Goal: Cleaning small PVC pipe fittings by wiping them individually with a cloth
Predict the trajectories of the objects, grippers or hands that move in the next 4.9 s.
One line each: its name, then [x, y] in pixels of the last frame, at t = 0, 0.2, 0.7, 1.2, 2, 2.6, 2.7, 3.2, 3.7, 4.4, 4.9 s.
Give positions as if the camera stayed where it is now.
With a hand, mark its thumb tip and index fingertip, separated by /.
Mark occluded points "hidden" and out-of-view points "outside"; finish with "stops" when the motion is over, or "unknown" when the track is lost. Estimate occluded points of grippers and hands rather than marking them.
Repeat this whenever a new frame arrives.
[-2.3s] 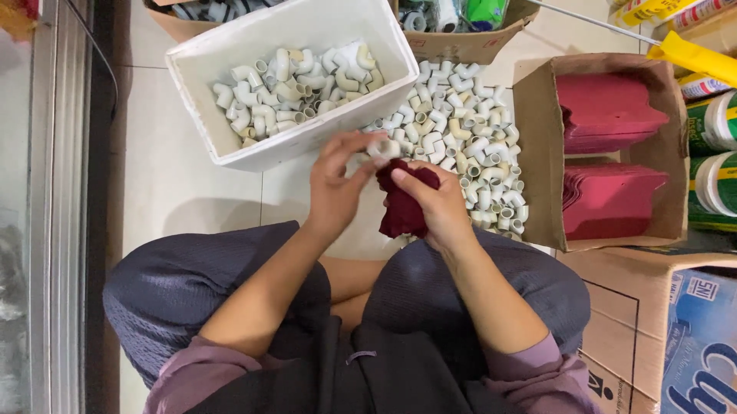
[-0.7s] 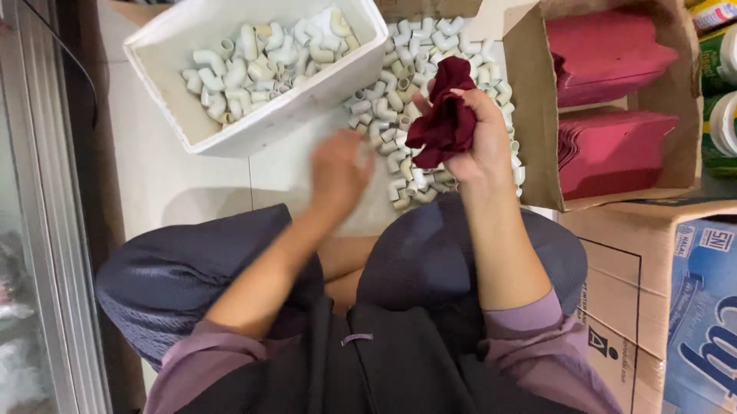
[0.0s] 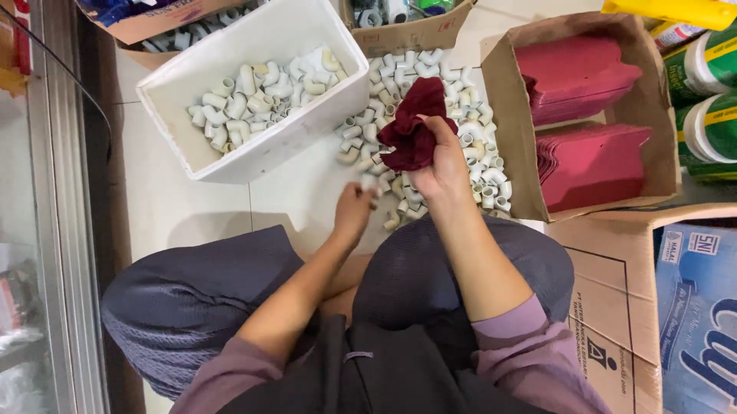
dark red cloth: [415, 127] [389, 127] [382, 126] [345, 162] [351, 177] [347, 152] [343, 148] [338, 151] [356, 170] [405, 145] [460, 112]
white PVC elbow fitting: [370, 185] [340, 145] [328, 138] [339, 144] [341, 146] [325, 135] [325, 133] [328, 165] [328, 153] [263, 111] hidden
left hand: [373, 190]/[371, 192] [343, 143]/[354, 141] [336, 151]/[325, 139] [346, 157]/[332, 146] [344, 156]/[336, 131] [328, 147]/[343, 135] [329, 149]/[344, 141] [316, 155]/[336, 163] [335, 159]/[330, 142] [263, 114]/[258, 98] [401, 223]/[388, 221]
right hand: [417, 117]/[417, 118] [382, 123]/[396, 123] [371, 130]/[387, 107] [346, 154]/[341, 147] [355, 157]/[349, 150] [330, 161]/[336, 145] [336, 160]/[334, 141] [336, 163]/[331, 135] [341, 168]/[339, 145] [403, 105]/[401, 111] [455, 105]/[449, 88]

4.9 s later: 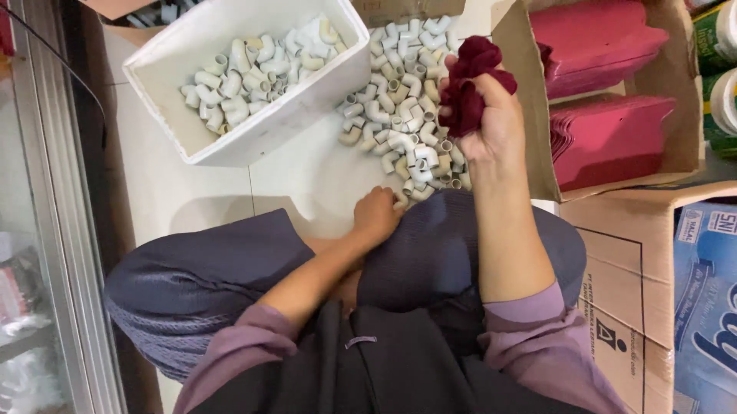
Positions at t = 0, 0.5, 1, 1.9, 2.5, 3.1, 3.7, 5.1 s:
dark red cloth: [471, 86] [369, 129] [337, 136] [357, 166] [357, 158] [401, 131] [460, 82] [369, 152]
cream PVC elbow fitting: [400, 204] [343, 118] [326, 136] [336, 125] [338, 147] [287, 90] hidden hidden
left hand: [407, 205]/[393, 204] [341, 130]/[341, 125] [326, 129]/[341, 128] [328, 128]/[325, 114] [331, 133]/[344, 154] [269, 94]/[296, 97] [370, 154]/[361, 143] [342, 148]/[335, 121]
right hand: [466, 79]/[460, 59] [356, 101]/[364, 105] [327, 145]/[325, 111] [338, 138]/[345, 140] [331, 153]/[331, 129] [396, 86]/[384, 102] [471, 68]/[451, 59] [362, 123]/[360, 126]

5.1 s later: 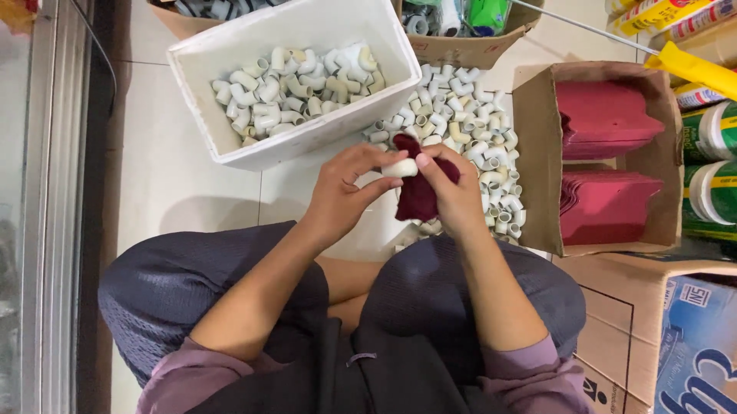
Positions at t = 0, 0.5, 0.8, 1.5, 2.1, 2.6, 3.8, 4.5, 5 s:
dark red cloth: [419, 186] [415, 178] [403, 182] [424, 190] [535, 145] [507, 143] [418, 190] [405, 188] [426, 187]
off-white PVC elbow fitting: [400, 169] [386, 148] [380, 140] [403, 169] hidden hidden hidden hidden hidden
white PVC elbow fitting: hidden hidden hidden hidden hidden [422, 167] [400, 164] [381, 142] [405, 157]
left hand: [404, 181]/[402, 154] [392, 163]/[398, 165] [375, 154]/[378, 128] [406, 178]/[401, 161] [412, 131]/[412, 121] [423, 176]/[407, 166] [400, 177]/[394, 151] [381, 149]/[373, 132] [395, 170]/[390, 153]
right hand: [419, 159]/[414, 161] [397, 169]/[404, 158] [392, 175]/[391, 161] [416, 162]/[416, 163] [538, 134]/[535, 120] [499, 124]/[508, 122] [406, 164]/[412, 163] [402, 171]/[398, 156] [432, 154]/[426, 157]

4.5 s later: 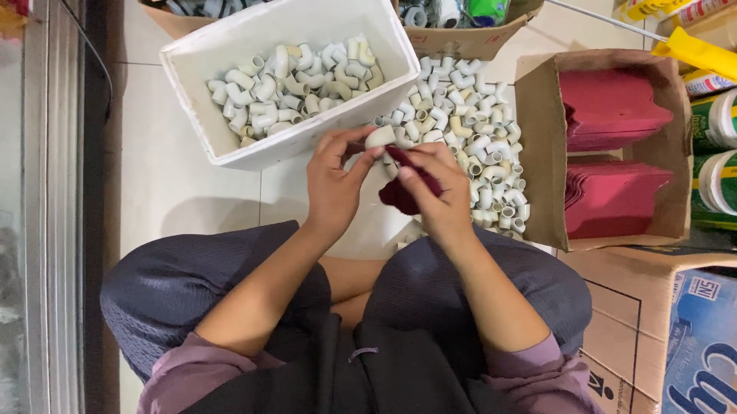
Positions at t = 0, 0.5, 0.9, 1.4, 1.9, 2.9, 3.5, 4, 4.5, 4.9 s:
dark red cloth: [405, 186] [428, 184] [473, 142] [565, 130] [546, 133] [475, 146] [411, 198] [425, 190] [424, 195] [415, 188]
white PVC elbow fitting: [380, 140] [404, 154] hidden hidden hidden hidden hidden hidden hidden hidden
white PVC elbow fitting: hidden hidden hidden hidden hidden [386, 177] [392, 180] [399, 173] [400, 178] [397, 159]
left hand: [380, 148]/[372, 130] [395, 169]/[389, 151] [336, 118]/[326, 101] [457, 220]/[476, 215] [403, 197]/[425, 181] [395, 185]/[393, 166] [387, 178]/[395, 171] [401, 184]/[397, 162] [402, 184]/[406, 166] [407, 184]/[393, 153]
right hand: [402, 169]/[398, 154] [433, 150]/[427, 153] [479, 135]/[474, 113] [563, 127]/[565, 102] [543, 128]/[553, 106] [467, 134]/[481, 118] [401, 170]/[397, 163] [421, 156]/[416, 162] [418, 161]/[409, 164] [408, 161]/[418, 166]

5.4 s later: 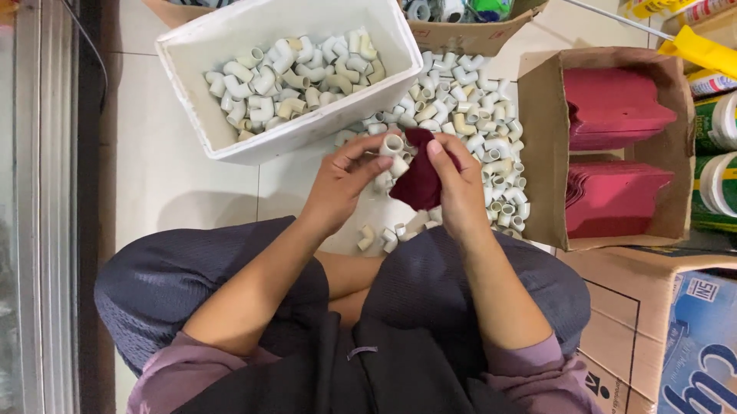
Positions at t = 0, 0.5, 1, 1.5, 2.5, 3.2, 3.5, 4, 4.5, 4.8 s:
dark red cloth: [419, 175] [415, 182] [418, 194] [462, 142] [405, 159] [420, 201] [426, 168] [415, 168] [416, 179] [408, 153]
white PVC elbow fitting: [393, 151] [380, 146] [400, 171] hidden hidden hidden hidden hidden hidden hidden
white PVC elbow fitting: hidden hidden hidden hidden [392, 158] [400, 172] [401, 151] [400, 156] [393, 144] [388, 168]
left hand: [394, 158]/[394, 135] [387, 156]/[363, 130] [405, 181]/[402, 161] [367, 147]/[352, 151] [396, 165]/[389, 151] [404, 178]/[400, 160] [391, 159]/[387, 144] [393, 150]/[395, 144] [390, 155]/[379, 130] [396, 172]/[385, 127]
right hand: [433, 144]/[420, 144] [418, 166]/[408, 158] [421, 155]/[413, 168] [452, 140]/[458, 120] [413, 140]/[409, 132] [410, 166]/[399, 160] [392, 173]/[416, 154] [399, 167]/[402, 138] [393, 170]/[402, 170] [405, 160]/[399, 140]

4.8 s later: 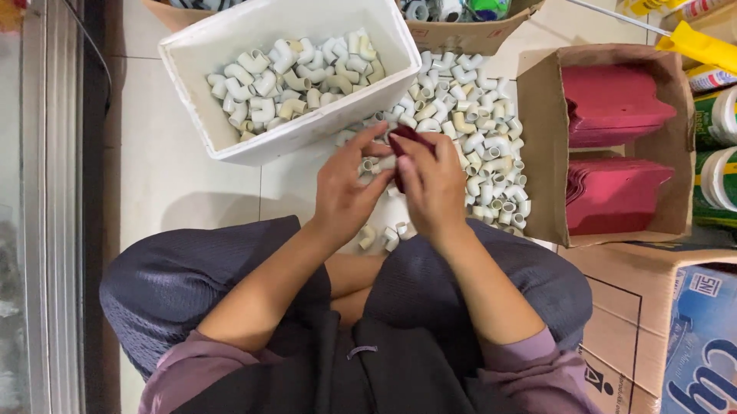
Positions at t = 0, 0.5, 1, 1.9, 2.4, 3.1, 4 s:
dark red cloth: [405, 149] [420, 190] [421, 172] [464, 139] [454, 143] [404, 173] [415, 160]
white PVC elbow fitting: [386, 164] [407, 160] [401, 151] hidden hidden hidden hidden
cream PVC elbow fitting: hidden hidden hidden hidden hidden [388, 161] [398, 136]
left hand: [394, 169]/[381, 124] [398, 165]/[400, 139] [397, 164]/[391, 138] [379, 176]/[372, 173] [368, 209]/[364, 206] [402, 174]/[395, 152] [380, 149]/[398, 142]
right hand: [402, 156]/[396, 138] [413, 144]/[408, 166] [438, 145]/[420, 145] [457, 135]/[469, 117] [438, 133]/[450, 120] [410, 151]/[397, 144] [398, 161]/[400, 155]

